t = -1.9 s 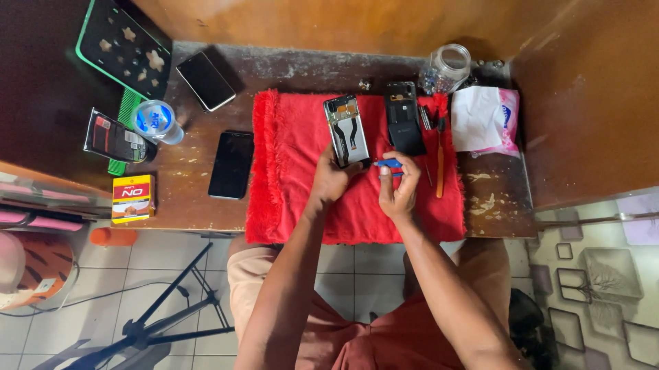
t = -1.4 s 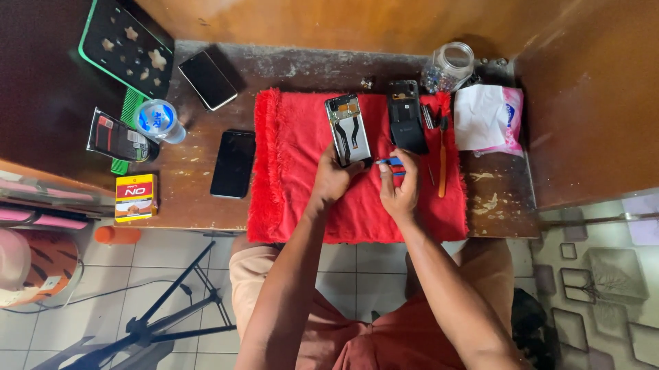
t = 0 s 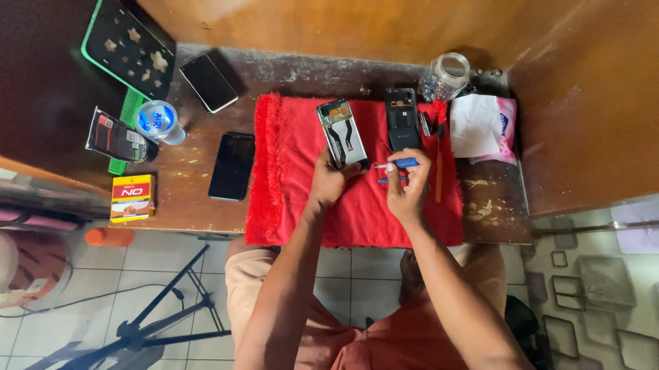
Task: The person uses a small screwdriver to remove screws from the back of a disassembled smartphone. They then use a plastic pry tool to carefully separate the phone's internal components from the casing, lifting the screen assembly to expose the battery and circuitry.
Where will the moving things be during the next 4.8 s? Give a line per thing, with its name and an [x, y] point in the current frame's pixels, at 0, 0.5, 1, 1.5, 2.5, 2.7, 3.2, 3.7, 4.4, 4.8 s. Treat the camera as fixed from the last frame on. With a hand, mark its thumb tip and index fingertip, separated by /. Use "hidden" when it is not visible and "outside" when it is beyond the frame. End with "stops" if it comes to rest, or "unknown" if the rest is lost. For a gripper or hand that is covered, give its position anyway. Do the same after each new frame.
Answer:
small blue screwdriver: [398, 163] [396, 163] [394, 164] [398, 161] [391, 124] [397, 123] [390, 123] hidden hidden [399, 166]
blue plastic pry tool: [391, 180] [391, 180] [391, 180] [391, 180] [391, 180] [391, 180] [391, 180] [391, 180] [393, 187] [407, 155]
right hand: [392, 164]/[408, 151] [389, 164]/[405, 152] [387, 164]/[403, 153] [390, 160]/[407, 151] [394, 124]/[390, 111] [396, 127]/[399, 110] [382, 124]/[379, 121] [375, 126]/[371, 125] [392, 193]/[390, 186] [396, 161]/[395, 157]

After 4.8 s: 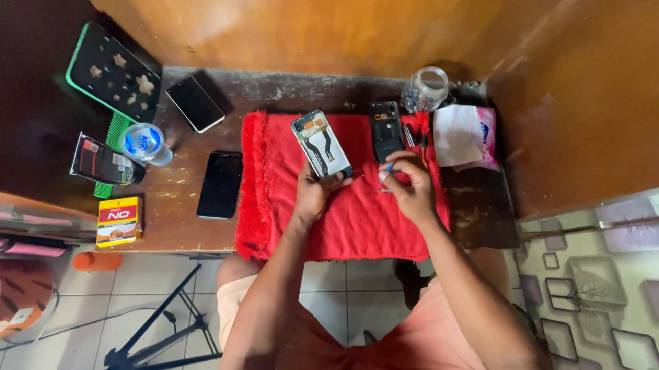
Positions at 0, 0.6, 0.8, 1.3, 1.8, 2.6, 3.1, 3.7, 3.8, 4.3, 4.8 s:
opened smartphone with exposed battery: [321, 146] [340, 142] [348, 145] [350, 148] [340, 142] [335, 146] [334, 150] [340, 155] [339, 155] [337, 155] [330, 154]
blue plastic pry tool: [391, 169] [362, 164] [358, 170] [351, 179] [346, 173] [374, 163] [365, 174] [357, 184] stops
left hand: [343, 174]/[328, 154] [357, 188]/[350, 157] [358, 193]/[354, 161] [358, 193]/[354, 163] [359, 187]/[352, 154] [350, 177]/[342, 159] [349, 171]/[344, 160] [352, 170]/[349, 165] stops
right hand: [382, 174]/[382, 170] [367, 169]/[357, 164] [363, 174]/[358, 173] [358, 182]/[358, 184] [352, 180]/[350, 179] [384, 168]/[378, 170] [366, 179]/[363, 175] [351, 185]/[349, 184] [353, 185]/[351, 184] [349, 187]/[347, 185] [349, 187]/[347, 185]

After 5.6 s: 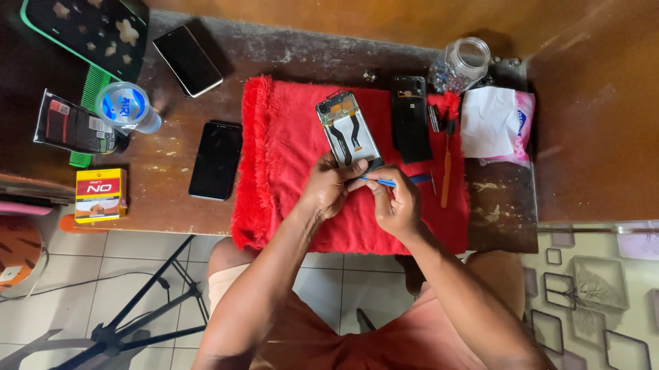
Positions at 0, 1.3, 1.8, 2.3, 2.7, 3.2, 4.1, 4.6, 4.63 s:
opened smartphone with exposed battery: [348, 131] [345, 132] [340, 131] [341, 135] [332, 131] [329, 135] [343, 145] stops
blue plastic pry tool: [381, 182] [389, 176] [390, 177] [394, 171] [395, 177] [401, 174] [402, 169] stops
left hand: [374, 160]/[367, 151] [369, 160]/[364, 149] [361, 157]/[357, 146] [359, 159]/[356, 146] [365, 161]/[357, 145] [373, 162]/[363, 149] [385, 171]/[375, 157] stops
right hand: [371, 178]/[368, 177] [382, 173]/[379, 173] [382, 175]/[381, 173] [386, 171]/[385, 169] [372, 174]/[384, 172] [387, 167]/[384, 159] [392, 159]/[390, 159] [391, 165]/[390, 166] [390, 166]/[390, 167]

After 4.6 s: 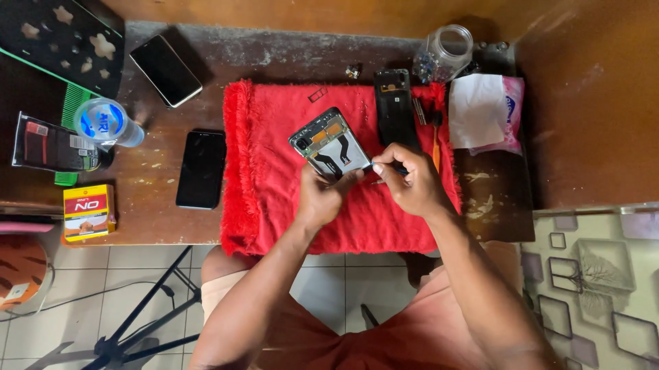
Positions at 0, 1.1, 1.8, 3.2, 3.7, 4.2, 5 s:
opened smartphone with exposed battery: [329, 146] [323, 147] [327, 145] [341, 148] [324, 137] [323, 134] [332, 137]
blue plastic pry tool: [391, 166] [387, 172] [383, 168] [388, 173] [390, 172] [366, 165] [382, 173]
left hand: [366, 174]/[360, 162] [362, 170]/[354, 160] [367, 165]/[358, 155] [366, 179]/[364, 167] [364, 170]/[353, 151] [363, 172]/[352, 153] [312, 131]/[358, 134]

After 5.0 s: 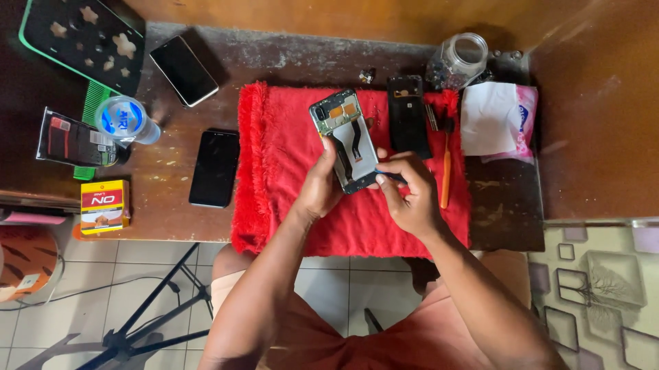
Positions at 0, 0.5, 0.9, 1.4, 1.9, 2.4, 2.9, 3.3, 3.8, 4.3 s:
opened smartphone with exposed battery: [346, 140] [358, 137] [385, 126] [395, 131] [399, 134] [409, 140] [401, 136] [401, 138] [407, 140] [400, 134]
blue plastic pry tool: [393, 177] [394, 179] [396, 177] [385, 178] [369, 177] [373, 179] [375, 177] [372, 179] [377, 181] [392, 173]
left hand: [327, 133]/[372, 138] [386, 189]/[385, 161] [387, 168]/[380, 169] [383, 173]/[374, 180] [374, 179]/[367, 185] [381, 183]/[379, 188] [383, 181]/[379, 188] [381, 180]/[378, 186] [383, 183]/[382, 188] [394, 177]/[392, 178]
right hand: [379, 173]/[376, 168] [386, 173]/[380, 170] [387, 172]/[380, 169] [376, 174]/[372, 171] [372, 174]/[367, 175] [376, 175]/[371, 178] [377, 175]/[373, 176] [377, 174]/[372, 178] [380, 176]/[378, 185] [391, 172]/[385, 168]

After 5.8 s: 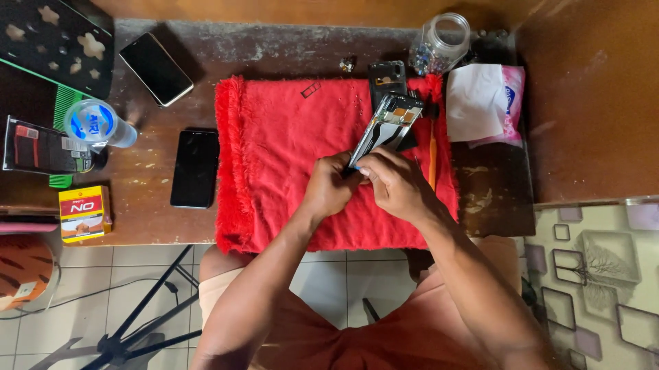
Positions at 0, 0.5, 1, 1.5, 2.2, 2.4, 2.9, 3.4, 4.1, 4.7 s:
opened smartphone with exposed battery: [386, 128] [387, 129] [370, 116] [377, 115] [380, 120] [381, 117] [366, 110] stops
blue plastic pry tool: [359, 168] [358, 169] [371, 164] [374, 161] [368, 163] [368, 160] [395, 162] [374, 157] stops
left hand: [370, 169]/[364, 177] [367, 173]/[360, 179] [378, 165]/[371, 165] [377, 161]/[371, 166] [371, 160]/[369, 171] [371, 161]/[371, 168] [357, 160]/[367, 149] [361, 157]/[366, 152] [363, 154]/[367, 156] [360, 155]/[365, 148]
right hand: [365, 165]/[361, 175] [367, 163]/[362, 174] [373, 162]/[368, 161] [379, 159]/[375, 155] [375, 160]/[367, 168] [375, 156]/[368, 166] [385, 154]/[379, 153] [376, 156]/[373, 154] [372, 157]/[367, 158] [384, 154]/[376, 153]

